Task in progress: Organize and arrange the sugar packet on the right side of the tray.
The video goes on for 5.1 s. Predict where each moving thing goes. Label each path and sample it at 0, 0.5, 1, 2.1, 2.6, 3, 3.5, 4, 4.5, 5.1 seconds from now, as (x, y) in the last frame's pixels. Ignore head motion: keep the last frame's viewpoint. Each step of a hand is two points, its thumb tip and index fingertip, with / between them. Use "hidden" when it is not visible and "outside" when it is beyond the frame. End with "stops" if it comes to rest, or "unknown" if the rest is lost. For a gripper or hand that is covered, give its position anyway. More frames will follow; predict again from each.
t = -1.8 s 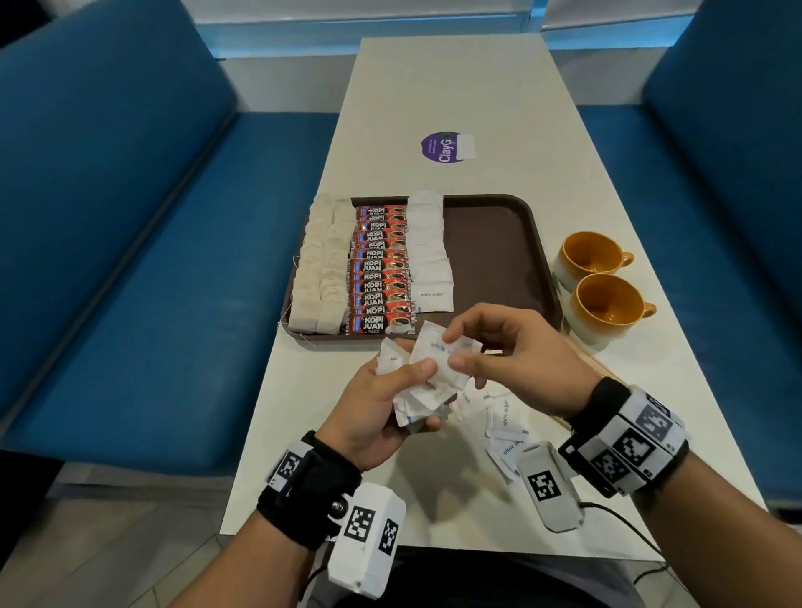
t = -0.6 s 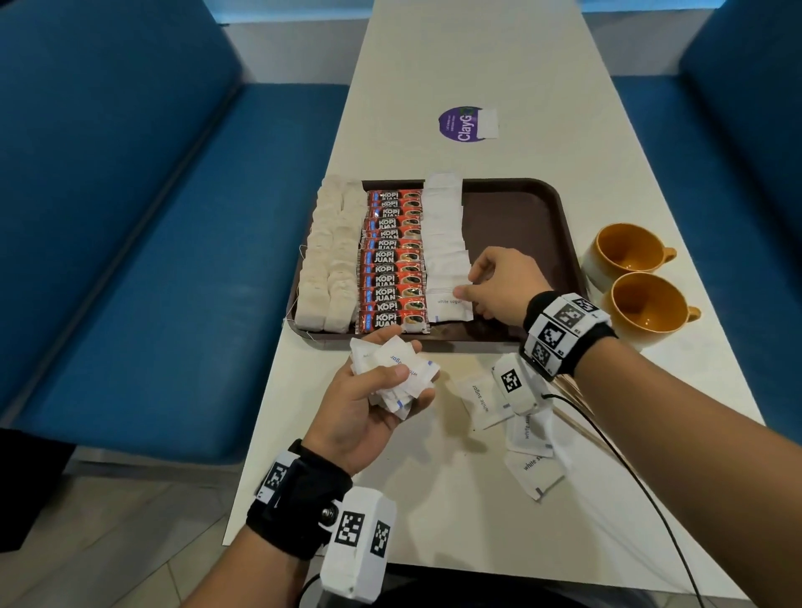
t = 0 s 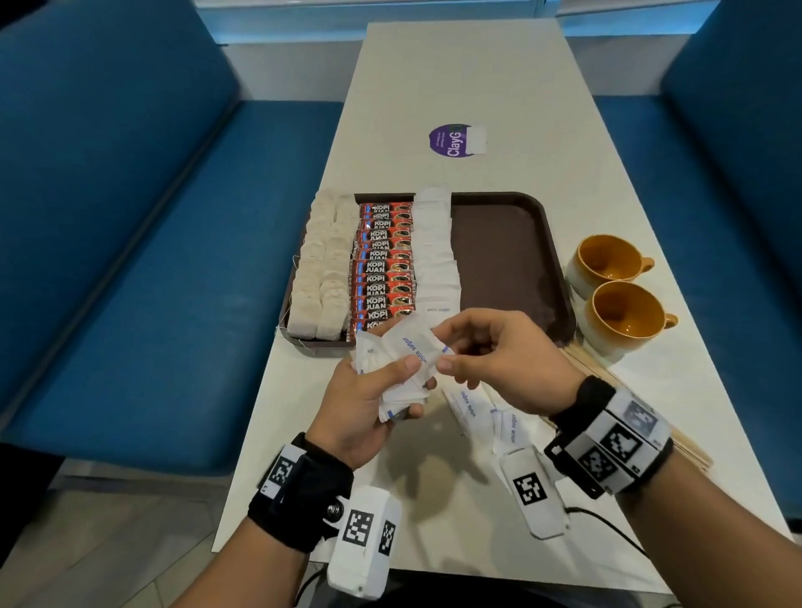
bunch of white sugar packets: (391, 374) (395, 371) (392, 369) (366, 376) (368, 367) (349, 376) (342, 374) (346, 372) (373, 365) (394, 368)
white sugar packet: (417, 341) (447, 351) (445, 334) (425, 325) (426, 318) (421, 317) (423, 318) (434, 316) (437, 314) (440, 311)
white sugar packet: hidden hidden hidden hidden hidden hidden hidden hidden (405, 343) (458, 340)
left hand: (417, 359)/(414, 330) (419, 350)/(422, 329) (428, 355)/(409, 342) (384, 359)/(376, 343) (380, 364)/(381, 335) (363, 376)/(364, 340) (355, 371)/(355, 340) (360, 367)/(360, 337) (405, 362)/(404, 319) (431, 348)/(412, 339)
right hand: (438, 367)/(436, 345) (456, 348)/(459, 342) (456, 349)/(465, 329) (430, 334)/(432, 329) (433, 311)/(438, 307) (403, 335)/(398, 332) (414, 324)/(406, 321) (436, 325)/(431, 315) (413, 342)/(417, 334) (466, 336)/(457, 335)

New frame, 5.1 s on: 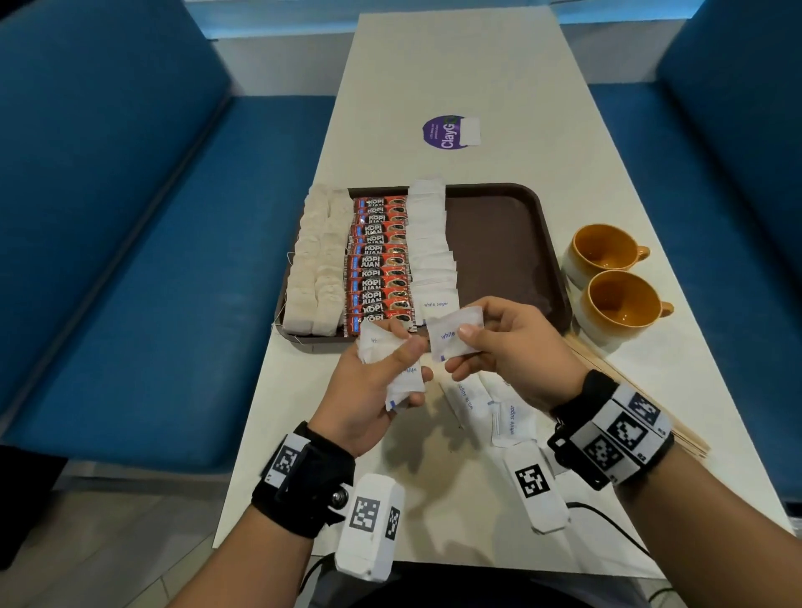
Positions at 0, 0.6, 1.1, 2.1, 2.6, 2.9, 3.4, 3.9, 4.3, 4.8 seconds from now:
bunch of white sugar packets: (390, 362) (365, 364) (363, 363) (375, 362) (377, 358) (362, 364) (362, 367) (368, 367) (366, 367) (374, 356)
white sugar packet: (454, 332) (447, 303) (435, 313) (427, 309) (427, 309) hidden hidden hidden hidden hidden
white sugar packet: hidden hidden hidden (458, 327) (436, 334) (448, 312) (444, 316) (439, 316) (439, 318) (439, 309)
left hand: (426, 341)/(407, 332) (386, 334)/(381, 331) (380, 360)/(380, 331) (409, 353)/(400, 325) (413, 349)/(401, 333) (392, 356)/(382, 334) (391, 357)/(381, 335) (386, 359)/(385, 332) (385, 358)/(384, 332) (396, 365)/(394, 314)
right hand: (462, 328)/(453, 327) (451, 305)/(456, 291) (440, 314)/(457, 288) (452, 329)/(442, 321) (438, 338)/(438, 326) (448, 307)/(450, 301) (439, 322)/(442, 299) (456, 301)/(456, 294) (438, 288)/(442, 290) (462, 306)/(459, 297)

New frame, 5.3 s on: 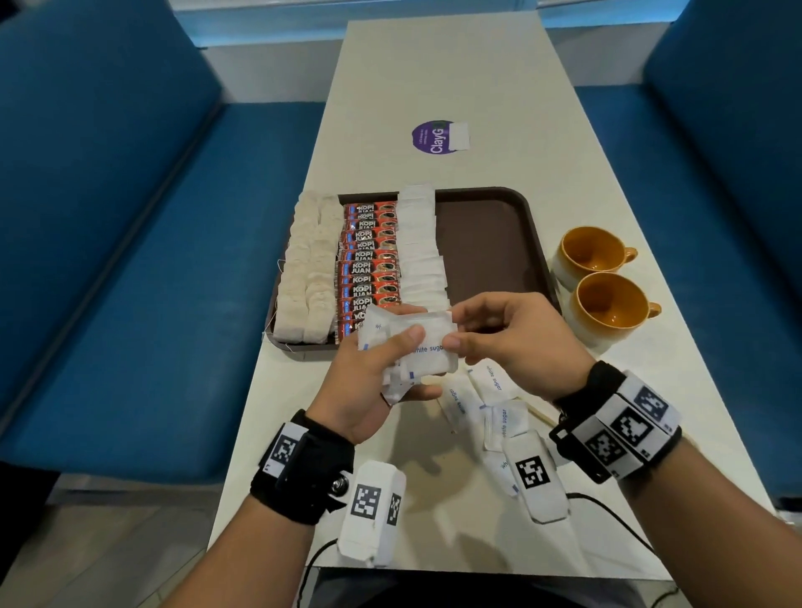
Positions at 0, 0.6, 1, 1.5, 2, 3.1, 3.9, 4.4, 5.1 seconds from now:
bunch of white sugar packets: (391, 351) (376, 347) (368, 322) (370, 315) (368, 314) (375, 330) (376, 318) stops
white sugar packet: (426, 341) (476, 255) (460, 199) (453, 202) (453, 200) (444, 182) stops
white sugar packet: hidden (397, 346) (386, 319) (387, 317) (386, 313) (446, 315) (447, 253) (452, 204) (452, 200)
left hand: (424, 328)/(423, 313) (391, 333)/(392, 315) (383, 312)/(389, 288) (384, 308)/(391, 287) (385, 316)/(390, 289) (412, 316)/(397, 296) (405, 304)/(395, 288) (389, 330)/(394, 286) (386, 330)/(394, 289)
right hand: (446, 341)/(450, 321) (495, 245)/(490, 247) (467, 199)/(468, 192) (458, 197)/(459, 190) (455, 176)/(468, 163) (453, 309)/(446, 308) (453, 254)/(448, 241) (459, 213)/(463, 196) (462, 196)/(481, 171)

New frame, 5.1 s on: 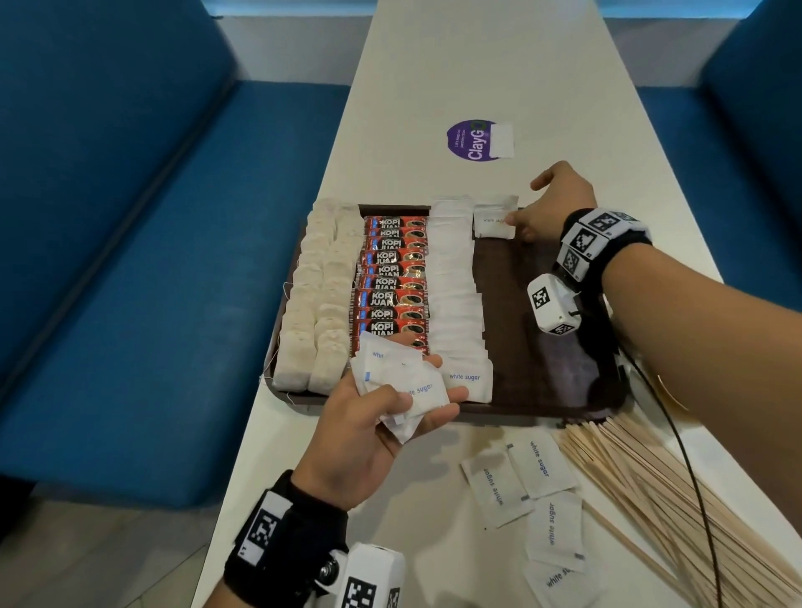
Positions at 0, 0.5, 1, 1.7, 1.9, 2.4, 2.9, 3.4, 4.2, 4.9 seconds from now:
bunch of white sugar packets: (397, 384) (415, 404) (391, 418) (401, 419) (402, 417) (373, 394) (385, 381) (391, 381) (393, 383) (415, 423)
white sugar packet: (420, 389) (457, 396) (496, 418) (481, 417) (488, 420) (498, 367) (510, 236) (494, 231) (494, 227) (515, 242)
white sugar packet: hidden hidden hidden hidden hidden hidden (409, 375) (418, 369) (421, 370) (479, 409)
left hand: (415, 403)/(425, 342) (450, 414)/(446, 347) (431, 391)/(434, 377) (463, 422)/(440, 389) (466, 417)/(440, 378) (423, 379)/(396, 357) (414, 394)/(405, 335) (411, 387)/(409, 338) (416, 386)/(413, 337) (452, 400)/(454, 348)
right hand: (507, 219)/(533, 191) (484, 339)/(493, 326) (517, 418)/(513, 408) (505, 404)/(513, 379) (495, 421)/(494, 402) (507, 377)/(509, 366) (517, 246)/(519, 236) (495, 240)/(513, 227) (512, 221)/(526, 215) (497, 418)/(499, 400)

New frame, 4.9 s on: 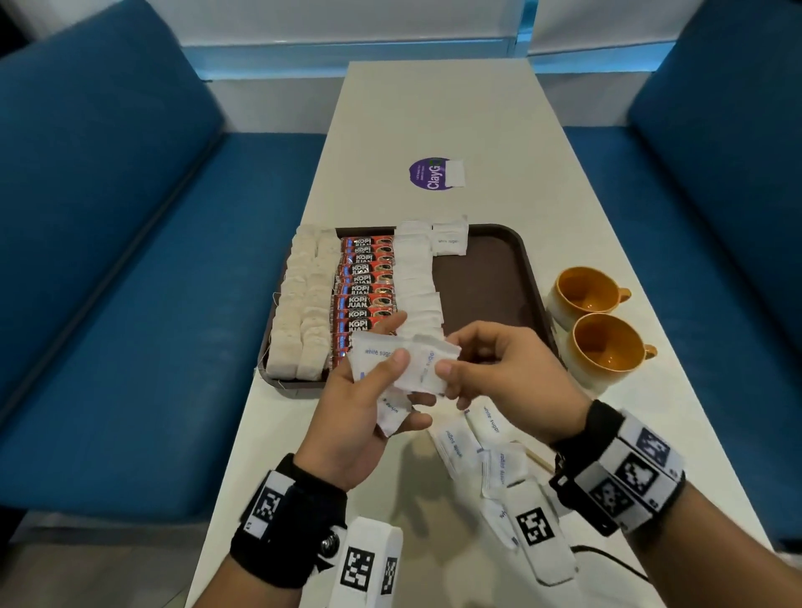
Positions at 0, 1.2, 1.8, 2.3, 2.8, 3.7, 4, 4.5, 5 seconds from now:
bunch of white sugar packets: (380, 376) (375, 366) (368, 354) (369, 360) (373, 357) (386, 396) (377, 386) (369, 367) (363, 365)
white sugar packet: (429, 364) (434, 337) (454, 240) (448, 248) stops
white sugar packet: hidden hidden (364, 342) (369, 347) (377, 344) (443, 359) (438, 365) (453, 282) (453, 259)
left hand: (406, 355)/(407, 319) (422, 359)/(398, 343) (379, 344)/(389, 313) (382, 356)/(389, 318) (394, 358)/(396, 316) (428, 377)/(425, 372) (419, 379)/(410, 360) (402, 360)/(396, 334) (378, 374)/(384, 326)
right hand: (443, 369)/(445, 359) (451, 332)/(448, 337) (464, 249)/(469, 241) (452, 254)/(465, 251) (443, 235)/(448, 235) (455, 365)/(451, 363) (454, 364)/(446, 358) (460, 287)/(459, 284) (456, 262)/(462, 258)

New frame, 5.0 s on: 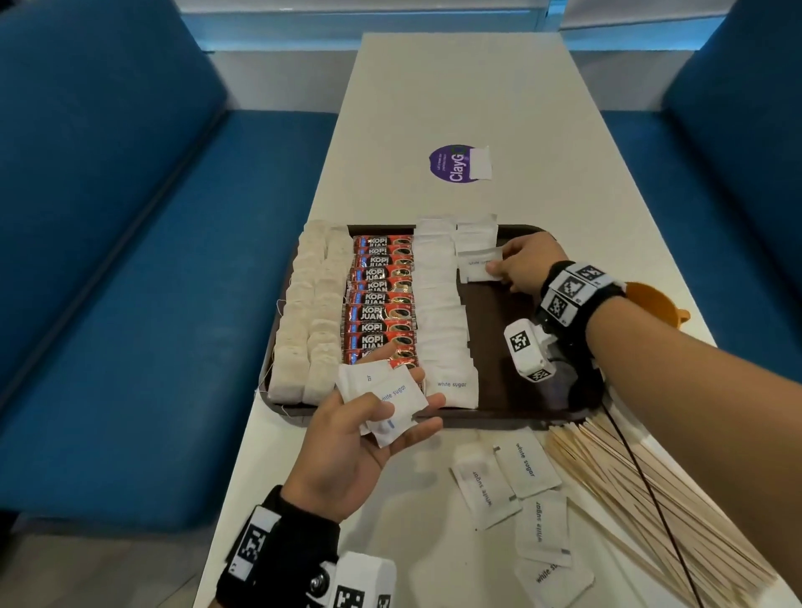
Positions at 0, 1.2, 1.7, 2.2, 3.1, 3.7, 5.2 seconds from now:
bunch of white sugar packets: (381, 399) (391, 412) (418, 448) (404, 446) (387, 418) (385, 411) (394, 402)
white sugar packet: (396, 394) (427, 401) (486, 452) (489, 443) (466, 391) (489, 263) (476, 264)
left hand: (399, 411)/(405, 351) (417, 431)/(419, 364) (466, 456)/(474, 424) (455, 449)/(454, 422) (441, 421)/(422, 389) (407, 400)/(399, 351) (407, 418)/(416, 358)
right hand: (484, 268)/(492, 265) (478, 315)/(489, 319) (490, 441)/(487, 433) (527, 423)/(495, 427) (496, 400)/(486, 393) (497, 263)/(506, 259) (473, 260)/(484, 259)

